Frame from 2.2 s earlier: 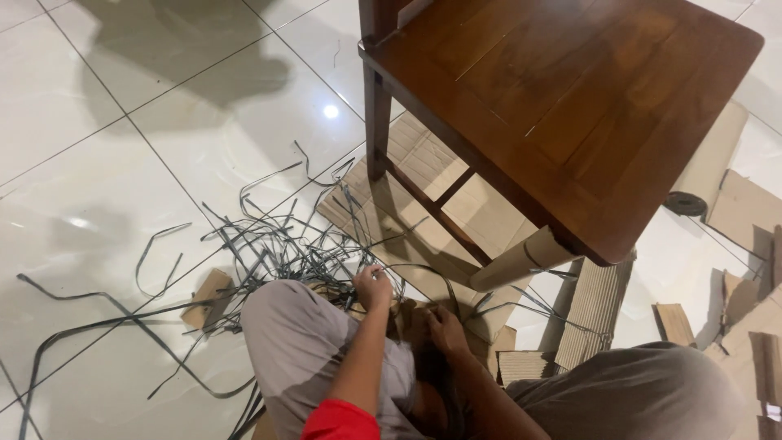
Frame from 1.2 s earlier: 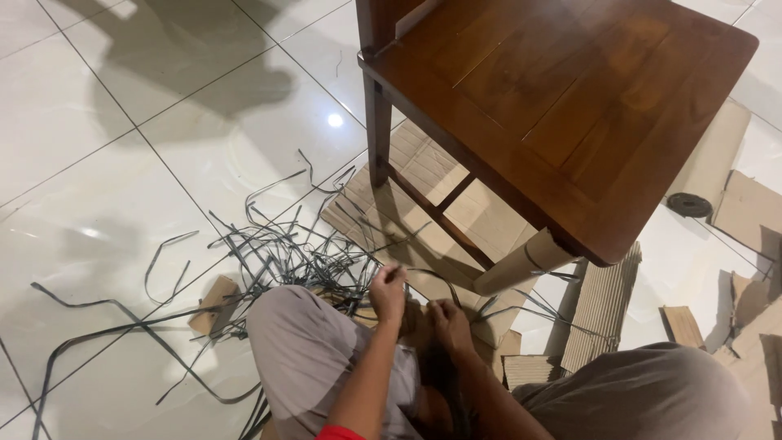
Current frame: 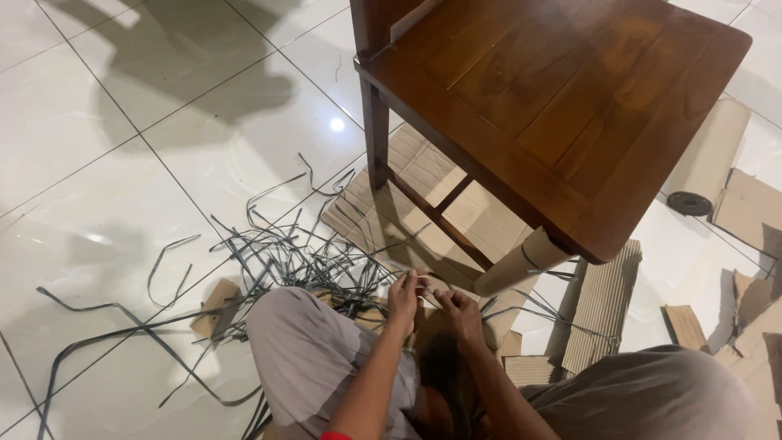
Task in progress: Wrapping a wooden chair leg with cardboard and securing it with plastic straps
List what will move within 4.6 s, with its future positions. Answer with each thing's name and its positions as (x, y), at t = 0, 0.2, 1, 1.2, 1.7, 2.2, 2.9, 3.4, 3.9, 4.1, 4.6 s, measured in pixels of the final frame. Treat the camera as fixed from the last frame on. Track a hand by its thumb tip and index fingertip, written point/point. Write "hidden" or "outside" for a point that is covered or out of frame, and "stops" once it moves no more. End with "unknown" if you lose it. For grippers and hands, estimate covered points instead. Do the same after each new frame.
short black plastic strap: (403, 274) (411, 280) (418, 281) (418, 278) (418, 266) (435, 273) (436, 275) (447, 284) (523, 299) (547, 283) (533, 284)
left hand: (413, 271)/(425, 272) (392, 264)/(403, 260) (438, 277)/(447, 288) (431, 273)/(440, 279) (410, 261)/(412, 252) (403, 261)/(406, 251) (434, 273)/(433, 263) (441, 276)/(443, 263) (502, 283)/(485, 247) (533, 286)/(512, 247) (532, 291)/(523, 253)
right hand: (433, 294)/(439, 304) (441, 293)/(446, 304) (445, 297)/(449, 306) (444, 294)/(448, 306) (448, 286)/(451, 300) (480, 280)/(479, 283) (453, 286)/(453, 296) (459, 291)/(461, 302) (555, 317)/(558, 312) (573, 296)/(575, 286) (527, 289)/(535, 267)

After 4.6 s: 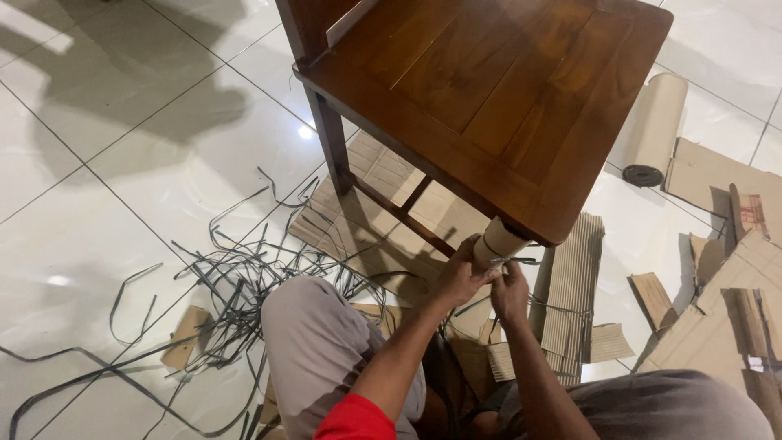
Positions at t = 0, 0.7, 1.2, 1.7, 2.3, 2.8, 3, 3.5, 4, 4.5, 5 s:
short black plastic strap: (499, 268) (488, 266) (484, 275) (481, 272) (465, 266) (458, 267) (456, 267) (460, 273) (471, 278) stops
left hand: (497, 275)/(485, 239) (497, 272)/(479, 235) (492, 287)/(485, 247) (478, 292)/(478, 238) (472, 280)/(460, 236) (450, 255)/(449, 255) (448, 262)/(446, 262) (455, 278)/(455, 283) (469, 284)/(466, 288) (474, 279)/(469, 285) (473, 281)/(470, 283)
right hand: (495, 273)/(500, 251) (473, 270)/(472, 264) (475, 277)/(468, 277) (465, 276)/(467, 273) (459, 274)/(467, 274) (460, 274)/(472, 261) (462, 274)/(486, 260) (462, 268)/(488, 270) (485, 287)/(482, 282) (468, 299)/(468, 299) (474, 295)/(468, 296)

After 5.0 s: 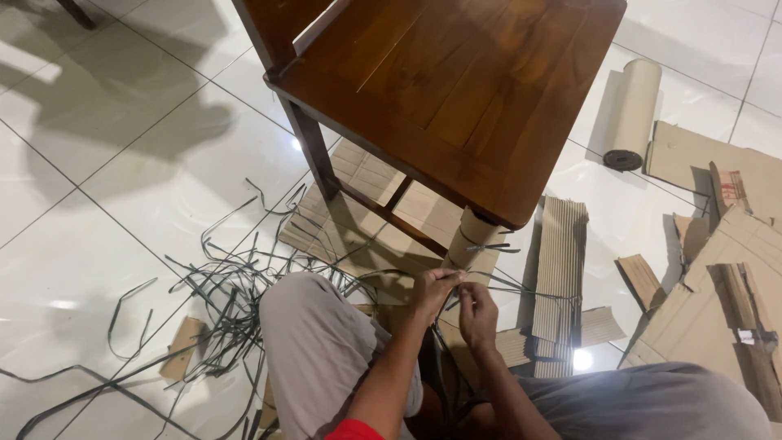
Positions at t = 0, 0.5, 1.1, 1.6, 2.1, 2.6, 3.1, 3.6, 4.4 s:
left hand: (463, 275)/(461, 276) (461, 275)/(461, 272) (447, 281)/(448, 281) (453, 271)/(449, 275) (451, 265)/(453, 273) (458, 268)/(453, 270) (454, 277)/(455, 273) (447, 274)/(448, 276) (445, 272)/(452, 277)
right hand: (464, 288)/(460, 290) (460, 280)/(461, 279) (462, 289)/(455, 274) (457, 283)/(458, 280) (459, 275)/(460, 281) (459, 279)/(459, 275) (460, 279)/(456, 277) (462, 282)/(465, 276) (473, 279)/(473, 275)

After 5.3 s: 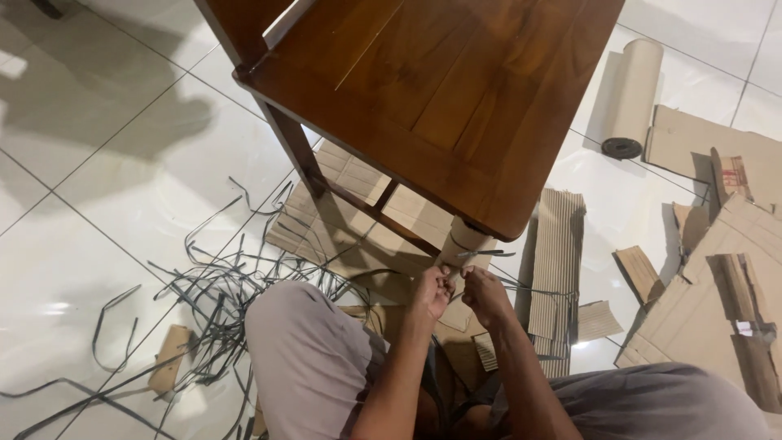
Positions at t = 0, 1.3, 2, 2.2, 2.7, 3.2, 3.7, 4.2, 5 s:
left hand: (446, 272)/(447, 271) (452, 280)/(451, 279) (453, 287)/(459, 284) (455, 293)/(460, 296) (448, 290)/(454, 285) (446, 287)/(449, 282) (443, 274)/(444, 276) (449, 271)/(450, 274) (453, 272)/(457, 282)
right hand: (468, 272)/(462, 273) (468, 289)/(463, 280) (462, 280)/(461, 278) stops

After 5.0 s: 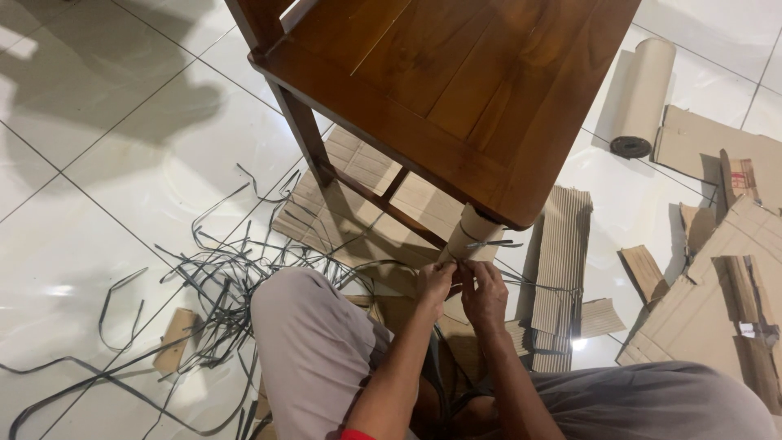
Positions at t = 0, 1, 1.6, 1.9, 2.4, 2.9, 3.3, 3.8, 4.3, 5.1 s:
left hand: (460, 261)/(462, 272) (463, 262)/(465, 270) (456, 258)/(460, 265) (455, 262)/(456, 267) (454, 263)/(453, 268) (452, 265)/(450, 265) (450, 269)/(455, 262) stops
right hand: (464, 268)/(463, 268) (466, 267)/(466, 263) (467, 267)/(462, 264) (465, 266)/(461, 267) (463, 266)/(461, 266) (464, 270)/(459, 267) (464, 267)/(459, 266) (462, 263)/(460, 263) (466, 259)/(466, 262) (481, 261)/(478, 272)

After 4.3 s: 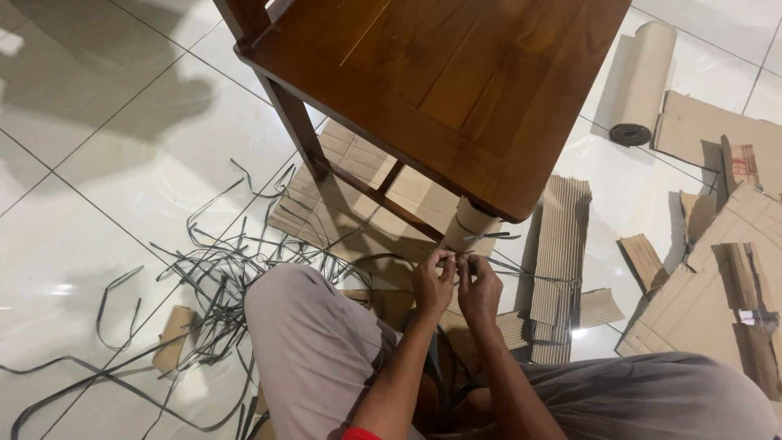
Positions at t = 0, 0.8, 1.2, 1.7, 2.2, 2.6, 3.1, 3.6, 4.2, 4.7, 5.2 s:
left hand: (451, 258)/(454, 257) (451, 260)/(448, 259) (450, 257)/(447, 257) (430, 250)/(429, 247) (433, 271)/(438, 263) (443, 286)/(448, 280) (415, 289)/(421, 283) (397, 270)/(399, 269) (378, 255)/(371, 244) (363, 254)/(356, 241) (429, 272)/(434, 262)
right hand: (464, 260)/(463, 263) (479, 262)/(476, 273) (477, 265)/(474, 277) (490, 270)/(485, 264) (465, 279)/(466, 264) (444, 283)/(442, 278) (457, 281)/(455, 278) (429, 304)/(430, 297) (433, 307)/(432, 302) (431, 313)/(432, 306) (442, 277)/(440, 275)

